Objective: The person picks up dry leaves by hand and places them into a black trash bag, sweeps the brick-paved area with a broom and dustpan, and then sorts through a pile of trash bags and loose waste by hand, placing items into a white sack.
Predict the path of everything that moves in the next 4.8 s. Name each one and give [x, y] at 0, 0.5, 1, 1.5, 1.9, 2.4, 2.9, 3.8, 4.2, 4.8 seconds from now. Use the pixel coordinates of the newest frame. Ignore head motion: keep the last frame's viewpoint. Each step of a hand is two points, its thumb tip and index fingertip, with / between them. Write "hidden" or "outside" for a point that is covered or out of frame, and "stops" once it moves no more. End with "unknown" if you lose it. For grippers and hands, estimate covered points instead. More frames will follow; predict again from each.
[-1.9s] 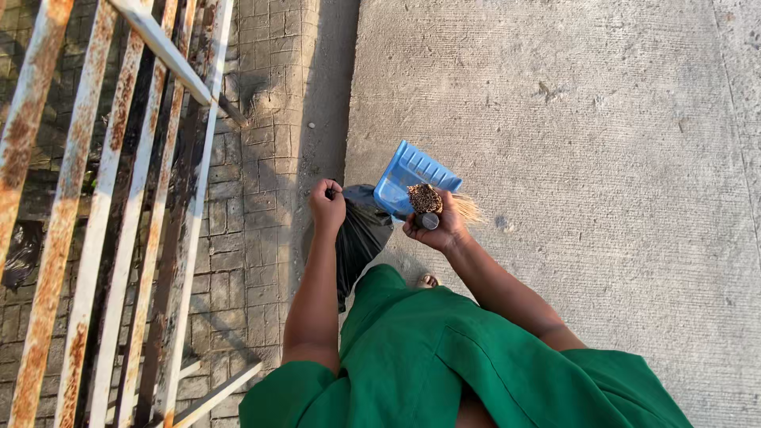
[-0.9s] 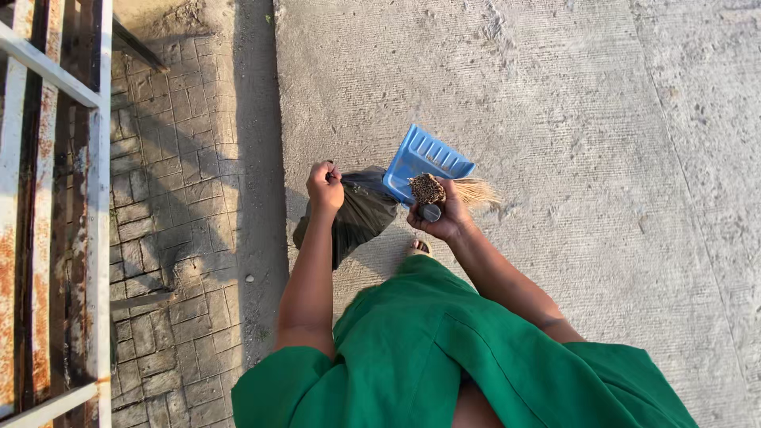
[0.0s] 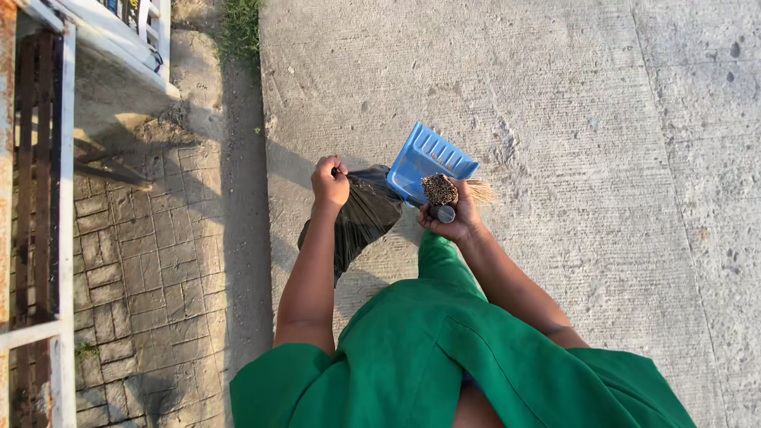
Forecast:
black plastic trash bag: [364, 216] [380, 11] outside outside outside outside outside outside outside outside
blue long-handled dustpan: [428, 162] outside outside outside outside outside outside outside outside outside
brown stick broom: [460, 190] outside outside outside outside outside outside outside outside outside
left hand: [335, 171]/[339, 168] [340, 1]/outside outside outside outside outside outside outside outside outside
right hand: [452, 178]/[432, 184] outside outside outside outside outside outside outside outside outside

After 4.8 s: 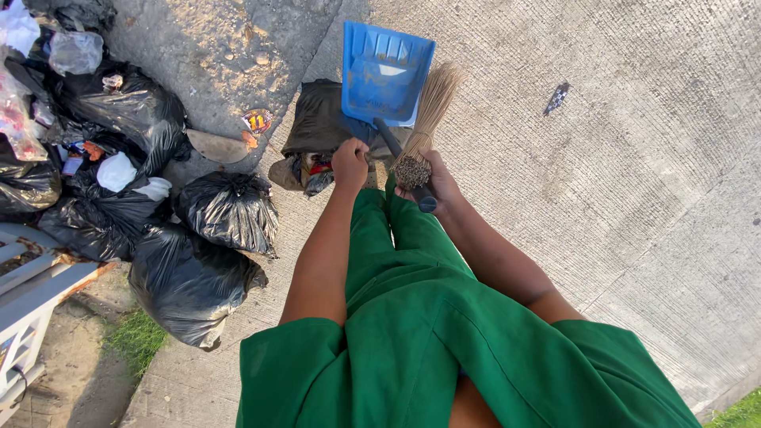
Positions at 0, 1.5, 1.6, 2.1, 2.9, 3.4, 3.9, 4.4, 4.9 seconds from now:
black plastic trash bag: [321, 128] [279, 94] [279, 94] [279, 94] hidden hidden hidden hidden hidden
blue long-handled dustpan: [385, 75] [363, 48] [352, 39] [234, 28] outside outside outside outside outside
brown stick broom: [428, 119] [406, 84] [390, 75] [226, 71] outside outside outside outside outside
left hand: [362, 151]/[363, 150] [369, 104]/[373, 90] [354, 103]/[361, 89] [231, 145]/[202, 99] outside outside outside outside outside
right hand: [424, 148]/[405, 156] [396, 124]/[379, 133] [383, 123]/[367, 132] [233, 104]/[225, 113] outside outside outside outside outside

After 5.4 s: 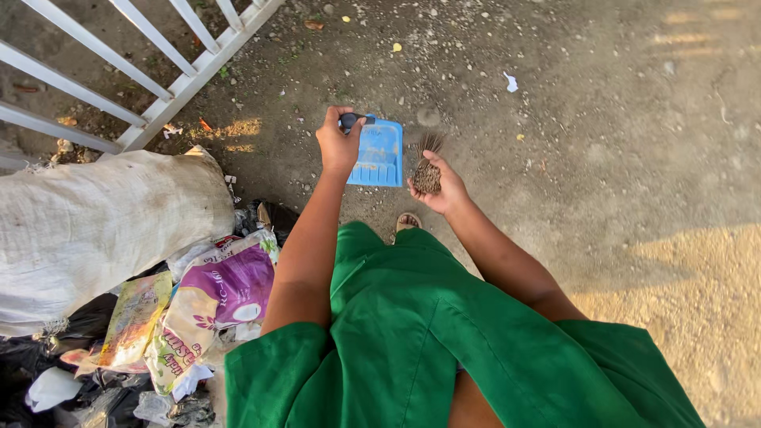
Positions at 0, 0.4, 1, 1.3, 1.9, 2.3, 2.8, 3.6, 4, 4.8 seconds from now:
blue long-handled dustpan: [376, 153] [359, 102] [343, 46] [325, 43] [328, 50] stops
brown stick broom: [428, 166] [407, 103] [379, 36] [364, 19] outside outside outside stops
left hand: [361, 120]/[349, 114] [334, 7]/[316, 2] outside outside outside outside outside [268, 31]/[271, 26] [253, 109]/[254, 106] [226, 226]/[225, 222]
right hand: [432, 158]/[426, 153] [406, 45]/[398, 45] outside outside outside outside outside [286, 39]/[281, 43] [273, 112]/[271, 118] [237, 218]/[237, 221]

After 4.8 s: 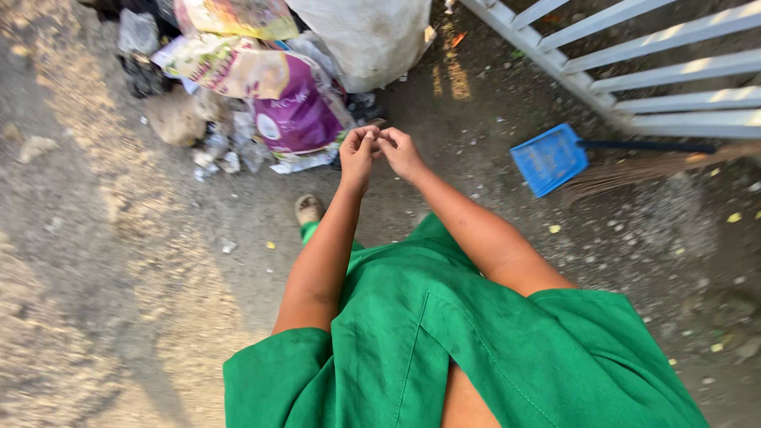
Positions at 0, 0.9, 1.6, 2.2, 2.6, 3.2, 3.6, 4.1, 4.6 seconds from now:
white and purple rice sack: [271, 95] [271, 95] [282, 94] [291, 96] [279, 115] [279, 146] [216, 159] [172, 185] [171, 229]
left hand: [369, 134]/[373, 132] [192, 128]/[197, 126] [172, 108]/[178, 109] [195, 94]/[202, 103] [238, 114]/[243, 126] [260, 165]/[258, 167] [155, 177]/[138, 183] [139, 241]/[129, 241] [155, 268]/[149, 266]
right hand: [378, 141]/[374, 139] [230, 117]/[235, 116] [197, 61]/[230, 61] [237, 82]/[243, 88] [271, 125]/[270, 132] [270, 164]/[273, 170] [214, 156]/[217, 162] [213, 220]/[213, 227] [155, 231]/[167, 218]

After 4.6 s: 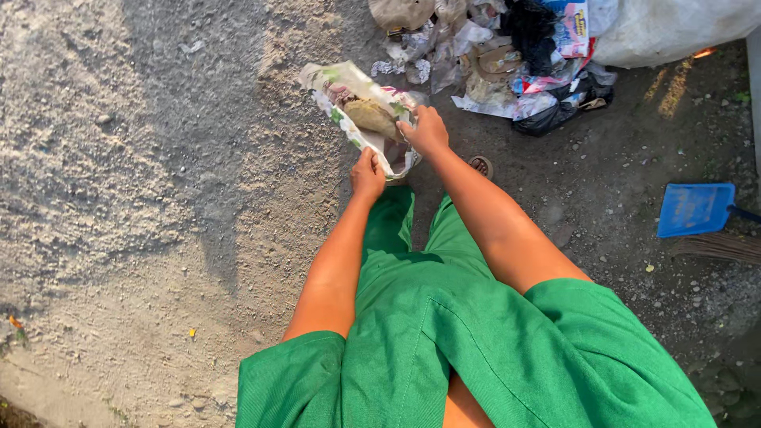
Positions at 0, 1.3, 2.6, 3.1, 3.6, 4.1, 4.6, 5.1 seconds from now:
white and purple rice sack: [366, 119] [353, 117] outside outside outside outside outside outside
left hand: [377, 163]/[374, 159] [347, 134]/[343, 139] outside [296, 14]/[294, 17] outside outside [411, 44]/[416, 25] [491, 284]/[493, 279]
right hand: [399, 125]/[414, 116] [425, 142]/[427, 143] [449, 34]/[450, 30] [378, 28]/[387, 18] [358, 16]/outside [379, 29]/[395, 15] [433, 90]/[444, 84] [481, 283]/[483, 275]

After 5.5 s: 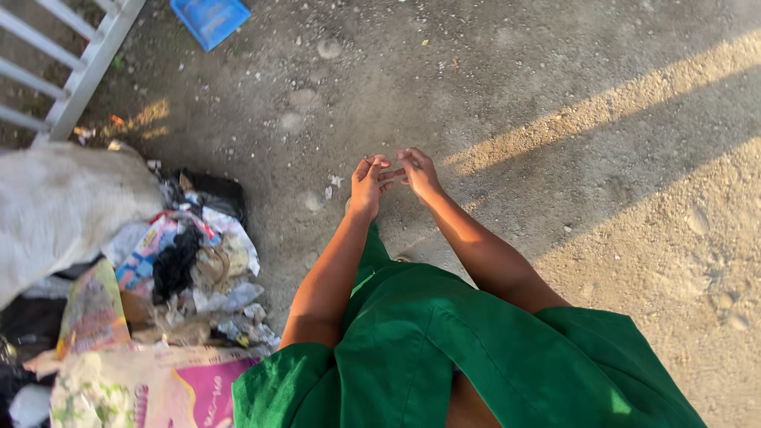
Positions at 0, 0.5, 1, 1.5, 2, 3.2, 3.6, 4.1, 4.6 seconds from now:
left hand: [377, 161]/[383, 158] [393, 62]/[399, 63] outside outside outside outside outside outside outside
right hand: [401, 157]/[396, 155] [420, 64]/[416, 68] outside outside outside outside outside outside outside

